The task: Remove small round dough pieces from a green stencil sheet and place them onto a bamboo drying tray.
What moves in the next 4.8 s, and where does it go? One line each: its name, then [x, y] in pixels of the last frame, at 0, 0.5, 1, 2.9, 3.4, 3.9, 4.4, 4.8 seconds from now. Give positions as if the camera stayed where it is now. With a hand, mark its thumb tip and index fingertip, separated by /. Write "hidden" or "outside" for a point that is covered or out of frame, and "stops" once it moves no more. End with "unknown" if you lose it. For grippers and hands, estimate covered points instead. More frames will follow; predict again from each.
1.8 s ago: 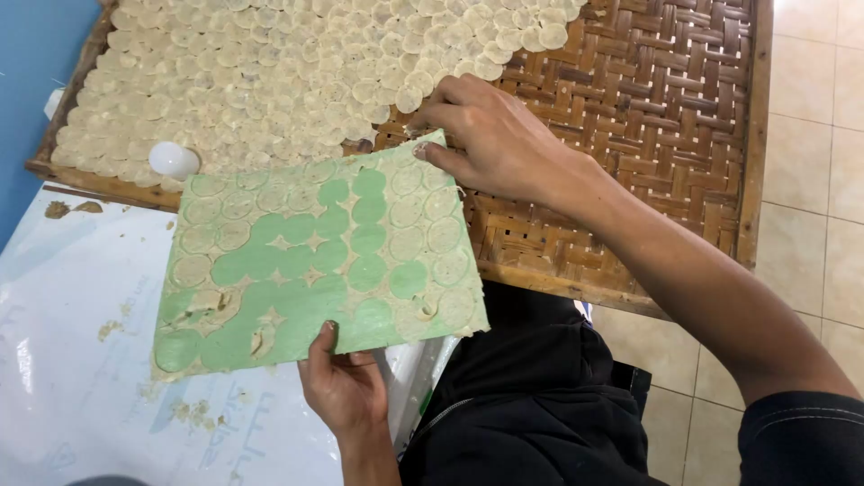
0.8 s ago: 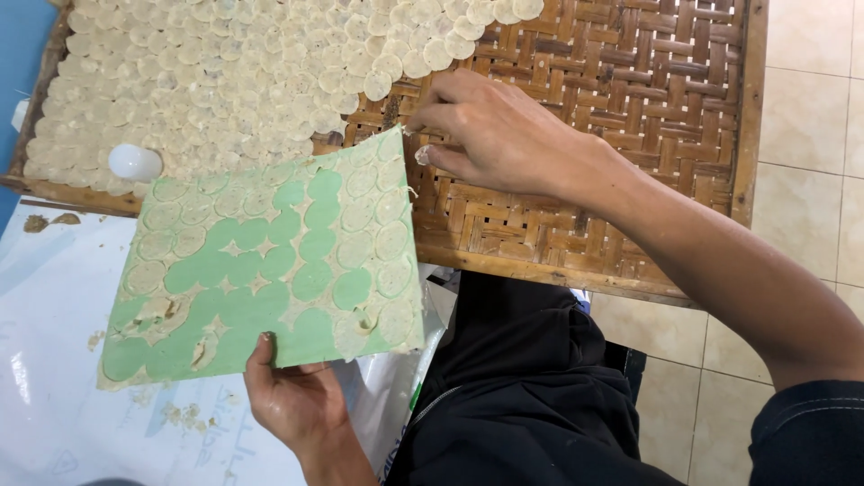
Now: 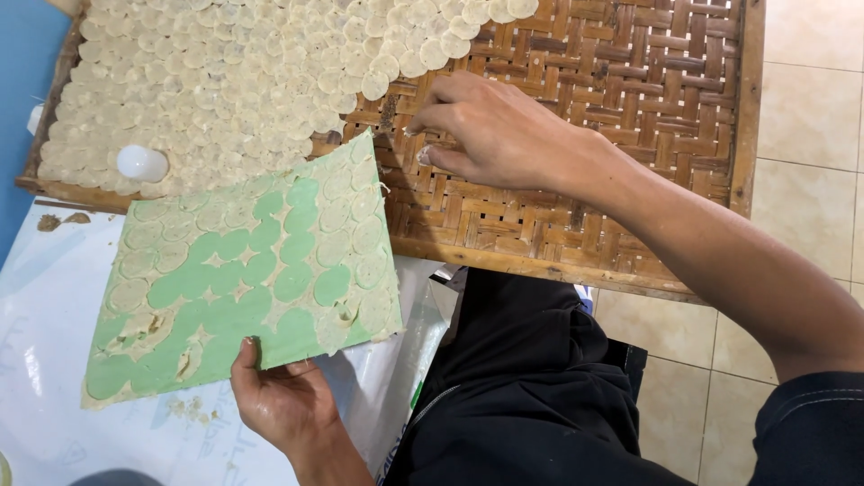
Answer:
green stencil sheet: [246, 275] [254, 276] [274, 272] hidden hidden [338, 230] [330, 224] [329, 225]
round dough piece: [333, 248] [339, 247] [359, 242] hidden hidden [417, 210] [409, 205] [405, 205]
round dough piece: [333, 217] [338, 216] [350, 211] hidden hidden [408, 178] [398, 173] [395, 173]
round dough piece: [365, 204] [371, 204] [385, 201] hidden hidden hidden hidden hidden
left hand: [243, 348]/[247, 338] [252, 350]/[253, 333] [288, 345]/[281, 332] unknown
right hand: [439, 152]/[424, 128] [432, 153]/[419, 130] [416, 146]/[405, 119] [388, 139]/[388, 134] [389, 143]/[387, 133] [382, 138]/[372, 118] [390, 129]/[378, 114] [390, 127]/[379, 114]

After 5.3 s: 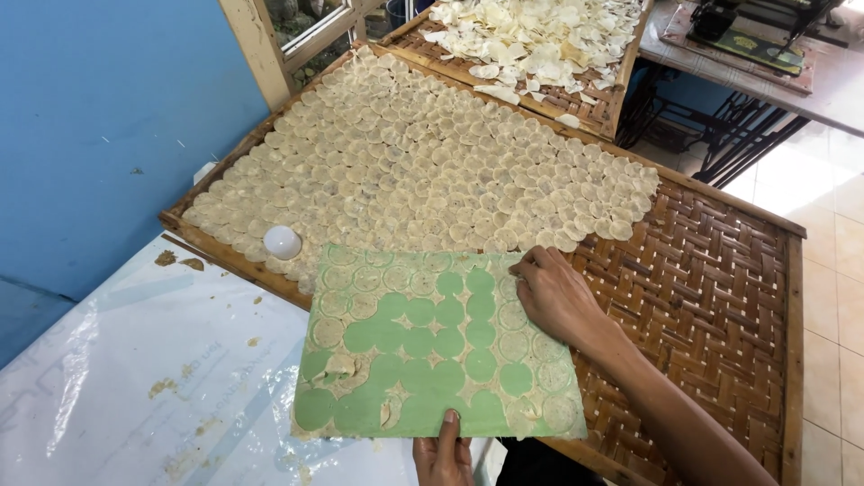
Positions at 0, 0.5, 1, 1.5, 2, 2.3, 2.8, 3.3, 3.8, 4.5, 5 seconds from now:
green stencil sheet: [436, 340] [441, 341] [439, 343] [457, 343] [472, 337] [467, 338] [465, 334] [451, 324] [455, 305] stops
round dough piece: [513, 344] [516, 346] [518, 346] [538, 334] [555, 331] [550, 335] [543, 338] [535, 323] [531, 304] [526, 301] [529, 295]
round dough piece: [512, 316] [514, 317] [515, 317] [535, 308] [550, 308] [546, 311] [540, 312] [531, 293] [529, 279] stops
left hand: [452, 421]/[437, 394] [453, 421]/[442, 395] [453, 419]/[440, 391] [458, 409]/[450, 380] [468, 390]/[465, 372] [465, 391]/[461, 374] [467, 397]/[456, 378] [471, 403]/[463, 375] [476, 375]/[474, 359] [475, 375]/[478, 361] [477, 379]/[470, 362]
right hand: [526, 282]/[519, 273] [530, 285]/[521, 274] [536, 286]/[520, 266] [569, 319]/[558, 289] [631, 340]/[622, 307] [645, 348]/[633, 313] [646, 333]/[636, 305] [604, 309]/[593, 287] [559, 319]/[547, 309] [539, 306]/[533, 291] [537, 302]/[535, 291]

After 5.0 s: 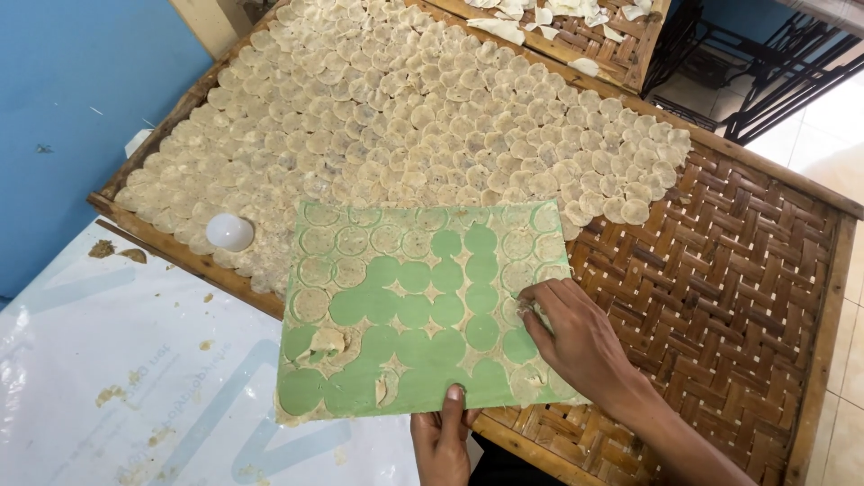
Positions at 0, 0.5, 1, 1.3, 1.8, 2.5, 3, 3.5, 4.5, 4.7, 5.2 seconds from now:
round dough piece: [516, 311] [529, 310] [574, 298] [619, 249] [635, 225] [639, 235] stops
round dough piece: [517, 277] [519, 273] [521, 270] [518, 271] [520, 271] [527, 267] [528, 267] [529, 270] [640, 224] stops
right hand: [527, 314]/[525, 301] [530, 318]/[524, 306] [557, 295]/[550, 283] [601, 244]/[597, 238] [610, 223]/[608, 204] [616, 223]/[617, 200] [549, 284]/[545, 257] [537, 279]/[536, 260] [625, 232]/[633, 219] [625, 228]/[633, 212] [638, 236]/[635, 210]

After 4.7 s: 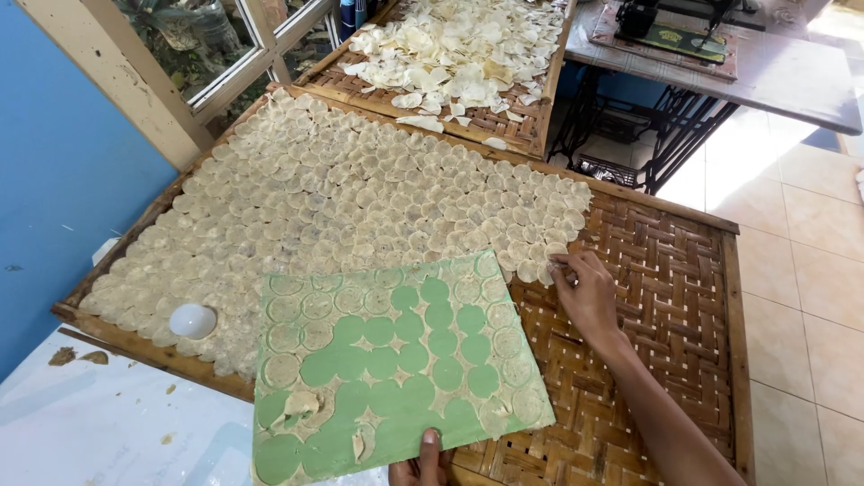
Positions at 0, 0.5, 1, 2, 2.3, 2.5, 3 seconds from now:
round dough piece: [560, 263] [559, 267] [546, 275] hidden hidden hidden hidden
round dough piece: [501, 315] [501, 315] [500, 318] [531, 283] [528, 296] [519, 281] [518, 277]
right hand: [553, 271]/[556, 256] [562, 276]/[555, 254] [510, 322]/[507, 305] [544, 289]/[541, 275] [535, 294]/[533, 283] [524, 279]/[523, 270] [529, 283]/[525, 256]

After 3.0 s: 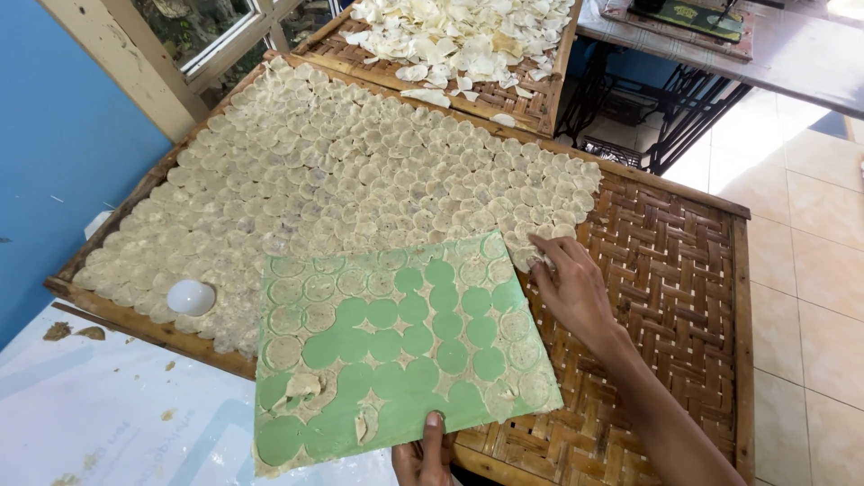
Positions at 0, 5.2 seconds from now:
green stencil sheet: [400, 351] [359, 403]
left hand: [433, 423]/[417, 397] [430, 472]/[410, 444]
right hand: [536, 264]/[533, 237] [493, 286]/[486, 259]

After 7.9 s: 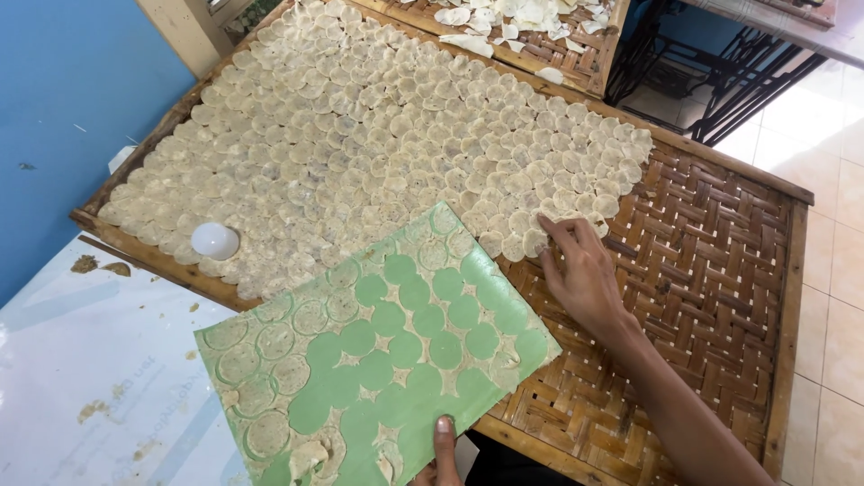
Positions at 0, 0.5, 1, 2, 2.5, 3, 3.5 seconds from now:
right hand: [545, 250]/[541, 222] [514, 356]/[501, 342] [525, 324]/[507, 311] [509, 385]/[506, 367] [504, 385]/[504, 369] [510, 382]/[509, 369] [515, 378]/[512, 363]

